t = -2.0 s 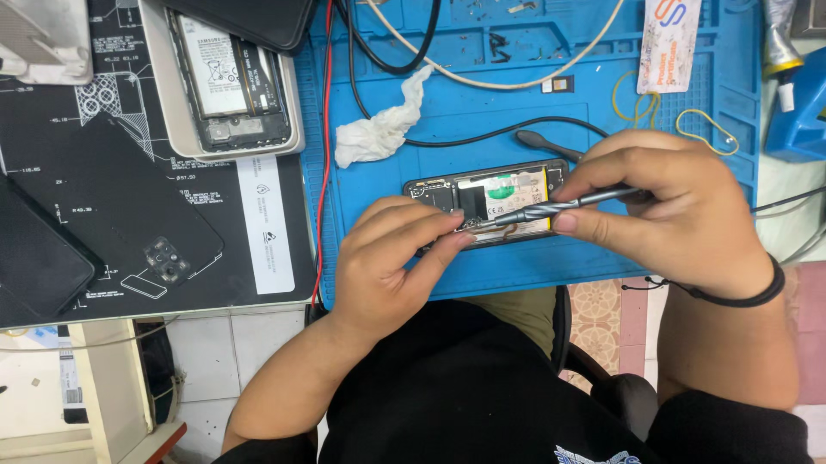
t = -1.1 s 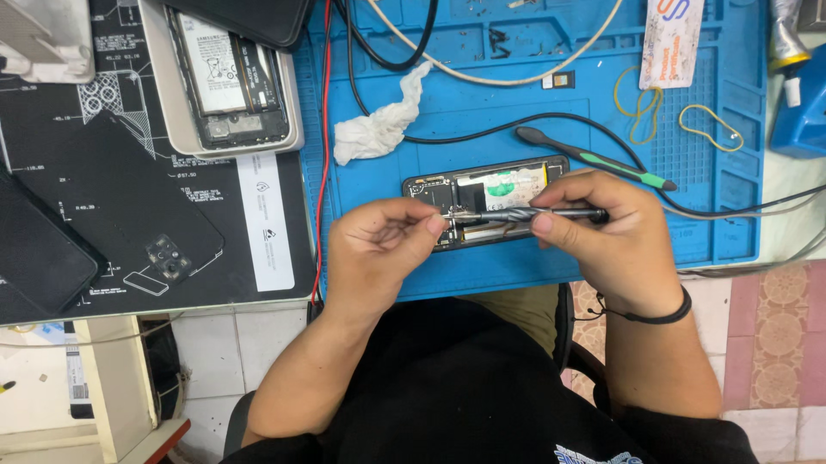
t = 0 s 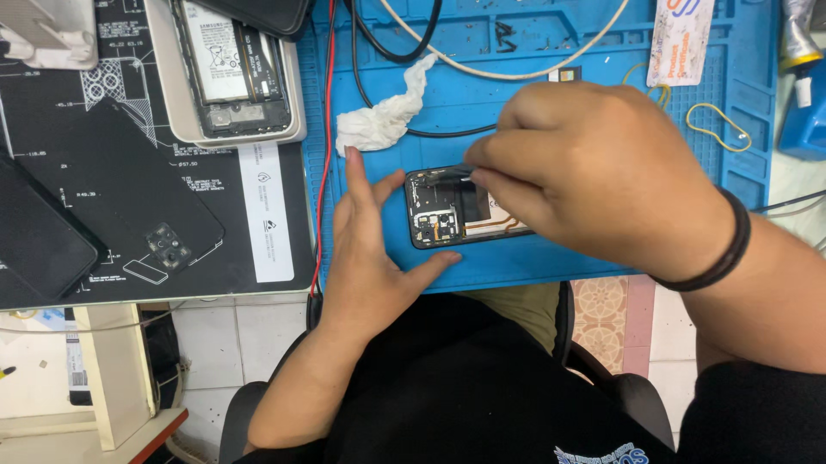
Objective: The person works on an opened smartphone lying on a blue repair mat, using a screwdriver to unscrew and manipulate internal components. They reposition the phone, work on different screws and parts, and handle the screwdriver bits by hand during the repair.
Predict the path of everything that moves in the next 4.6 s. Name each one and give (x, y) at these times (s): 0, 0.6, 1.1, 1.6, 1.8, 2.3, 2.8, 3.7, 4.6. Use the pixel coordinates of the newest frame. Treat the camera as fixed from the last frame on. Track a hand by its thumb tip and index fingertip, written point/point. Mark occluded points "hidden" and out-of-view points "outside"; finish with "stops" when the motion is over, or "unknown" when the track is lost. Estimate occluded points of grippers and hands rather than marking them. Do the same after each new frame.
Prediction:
opened smartphone with green sticker: (485, 204) (492, 204) (460, 216) (450, 217) (449, 220) (438, 234) (429, 238) hidden hidden
left hand: (456, 260)/(343, 149) (463, 248)/(365, 151) (466, 247)/(359, 148) (466, 247)/(348, 137) (467, 249)/(335, 126) (465, 264)/(244, 74) (469, 277)/outside unknown
right hand: (479, 181)/(485, 163) (464, 163)/(481, 152) (465, 168)/(447, 143) (455, 150)/(447, 120) (460, 140)/(448, 105) (387, 114)/(370, 34) unknown

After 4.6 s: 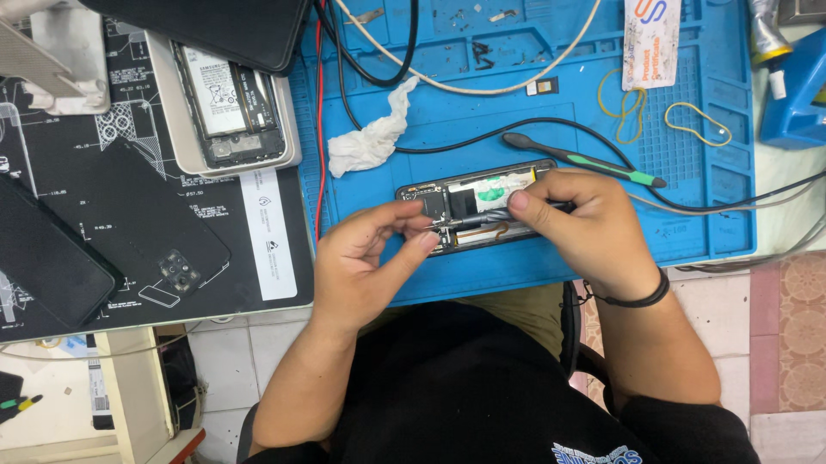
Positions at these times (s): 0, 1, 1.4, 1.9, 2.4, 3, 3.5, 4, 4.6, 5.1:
silver precision screwdriver: (503, 214) (567, 193) (605, 186) hidden hidden hidden hidden hidden hidden hidden
opened smartphone with green sticker: (479, 208) (479, 208) (479, 208) (479, 208) (413, 228) (381, 194) (610, 128) (610, 120) (613, 124) (624, 115)
left hand: (430, 242)/(422, 204) (411, 232)/(419, 211) (406, 236)/(400, 213) unknown
right hand: (512, 202)/(516, 209) (578, 182)/(586, 183) (615, 182)/(625, 178) unknown

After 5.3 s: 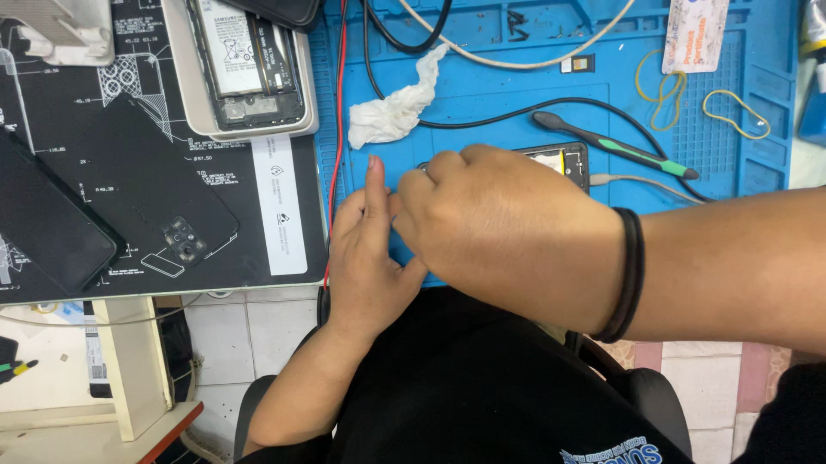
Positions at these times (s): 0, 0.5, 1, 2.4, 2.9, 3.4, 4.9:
silver precision screwdriver: hidden (533, 187) (562, 198) hidden hidden hidden hidden
opened smartphone with green sticker: (565, 162) (506, 191) (506, 191) (460, 194) (442, 188) (439, 183) (510, 161)
left hand: (434, 238)/(368, 156) (454, 249)/(439, 210) (467, 239)/(464, 224) (441, 244)/(367, 154) (439, 242)/(367, 155) (434, 242)/(369, 155) (432, 230)/(375, 155)
right hand: (430, 228)/(440, 206) (539, 193)/(553, 175) (576, 198)/(583, 192) (472, 240)/(489, 232) (466, 241)/(465, 225) (461, 245)/(464, 232) (444, 242)/(449, 229)

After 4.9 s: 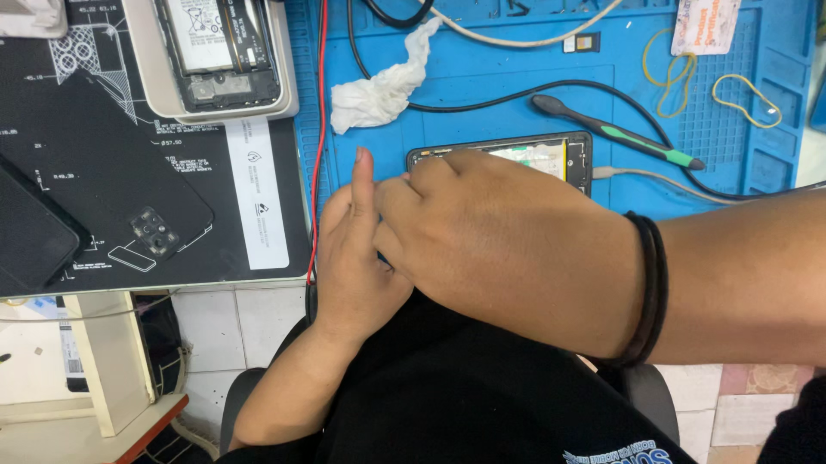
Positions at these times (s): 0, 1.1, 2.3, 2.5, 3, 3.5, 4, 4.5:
silver precision screwdriver: hidden hidden (569, 204) (567, 203) (560, 214) (544, 210) (514, 204) hidden
opened smartphone with green sticker: (510, 155) (433, 179) (522, 169) (522, 169) (522, 169) (519, 174) (511, 171) (479, 167)
left hand: (423, 228)/(358, 146) (437, 233)/(364, 153) (474, 228)/(477, 209) (470, 224)/(461, 210) (474, 237)/(475, 217) (455, 231)/(387, 117) (454, 226)/(388, 115) (453, 223)/(388, 117)
right hand: (434, 246)/(440, 233) (479, 237)/(479, 214) (576, 221)/(597, 188) (572, 217)/(591, 188) (572, 209)/(575, 206) (569, 229)/(598, 218) (543, 210)/(574, 216) (532, 218)/(533, 208)

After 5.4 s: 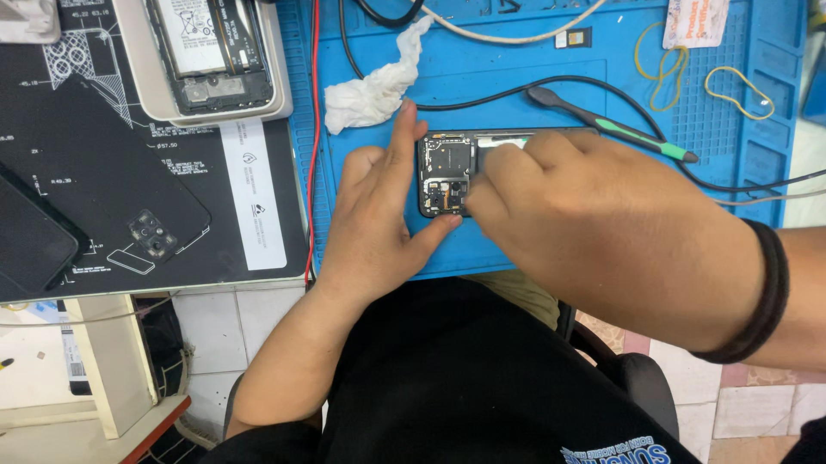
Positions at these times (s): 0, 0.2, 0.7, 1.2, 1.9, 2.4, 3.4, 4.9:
silver precision screwdriver: hidden (467, 209) hidden hidden hidden (545, 176) (555, 182) (551, 200)
opened smartphone with green sticker: (467, 168) (468, 169) (458, 167) (466, 169) (467, 169) (506, 168) (512, 166) (512, 166)
left hand: (455, 229)/(405, 104) (455, 228)/(403, 109) (458, 228)/(399, 111) (458, 226)/(400, 110) (455, 226)/(406, 113) (446, 222)/(413, 136) (461, 204)/(457, 187) (460, 234)/(452, 215)
right hand: (535, 213)/(522, 202) (533, 217)/(540, 208) (531, 218)/(520, 202) (521, 217)/(531, 204) (520, 206)/(529, 201) (560, 201)/(571, 159) (551, 197)/(563, 170) (557, 212)/(564, 186)

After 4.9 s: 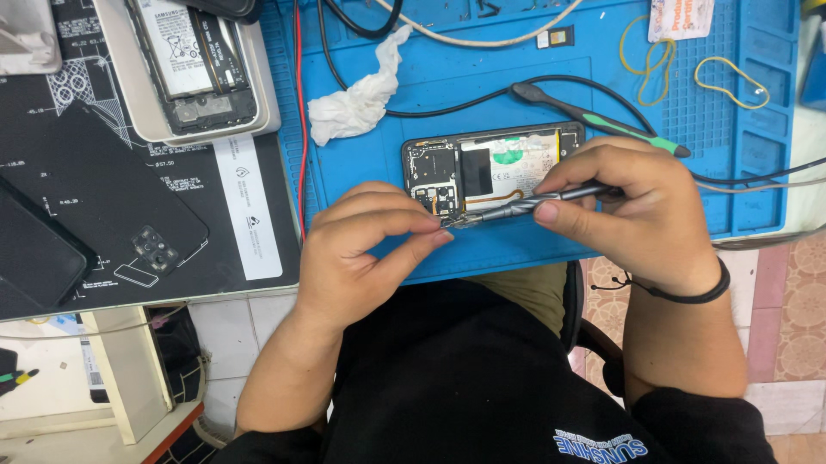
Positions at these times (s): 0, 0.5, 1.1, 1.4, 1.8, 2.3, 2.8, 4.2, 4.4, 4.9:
silver precision screwdriver: (532, 204) (533, 204) (533, 210) (540, 164) (463, 160) (432, 157) hidden hidden (504, 152) (542, 195)
opened smartphone with green sticker: (494, 171) (494, 171) (494, 171) (494, 171) (470, 181) (445, 182) (419, 208) (426, 203) (489, 173) (489, 173)
left hand: (444, 241)/(434, 223) (444, 244)/(439, 225) (451, 252)/(447, 228) (431, 233)/(354, 129) (437, 233)/(349, 129) (434, 233)/(352, 128) (429, 232)/(349, 129) (430, 231)/(355, 134) (420, 231)/(398, 195) (446, 247)/(431, 229)
right hand: (540, 214)/(546, 189) (542, 214)/(549, 189) (542, 216)/(544, 199) (555, 173)/(567, 146) (474, 172)/(481, 145) (449, 176)/(466, 144) (431, 175)/(398, 138) (451, 190)/(423, 153) (499, 180)/(510, 136) (548, 195)/(560, 181)

